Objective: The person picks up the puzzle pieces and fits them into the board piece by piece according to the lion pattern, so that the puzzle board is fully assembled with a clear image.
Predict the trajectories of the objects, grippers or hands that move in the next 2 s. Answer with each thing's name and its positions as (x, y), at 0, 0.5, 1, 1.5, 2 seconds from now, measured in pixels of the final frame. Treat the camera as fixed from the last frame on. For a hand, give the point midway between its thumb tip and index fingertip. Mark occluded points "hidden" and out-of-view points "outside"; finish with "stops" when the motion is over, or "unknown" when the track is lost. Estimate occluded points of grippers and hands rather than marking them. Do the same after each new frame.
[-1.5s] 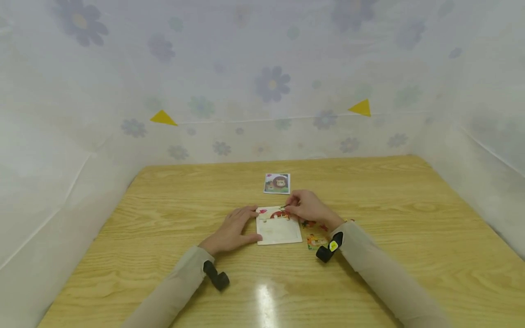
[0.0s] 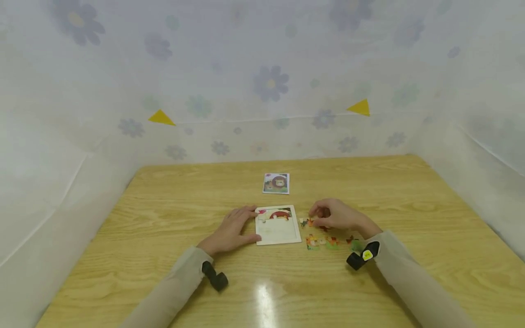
edge puzzle piece with foliage and orange patch: (307, 222) (307, 222) (298, 218) (278, 224) (266, 225)
right hand: (313, 219) (310, 223) (302, 216) (281, 221) (268, 224)

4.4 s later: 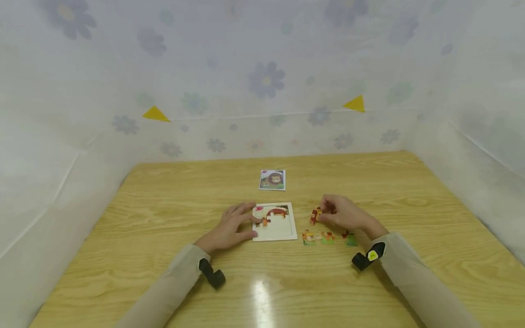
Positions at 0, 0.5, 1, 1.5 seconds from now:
puzzle piece with red mane and lion ear: (316, 216) (295, 208) (274, 216) (272, 220)
right hand: (322, 216) (303, 209) (279, 213) (278, 216)

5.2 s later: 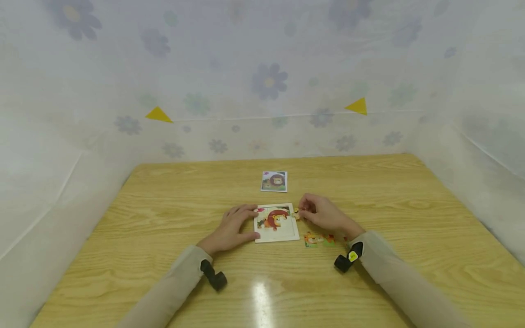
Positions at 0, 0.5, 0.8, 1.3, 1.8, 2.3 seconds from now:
edge puzzle piece with part of lion face: (299, 214) (290, 215) (286, 217) stops
right hand: (302, 213) (295, 212) (288, 215) (286, 218) (286, 216) (298, 224)

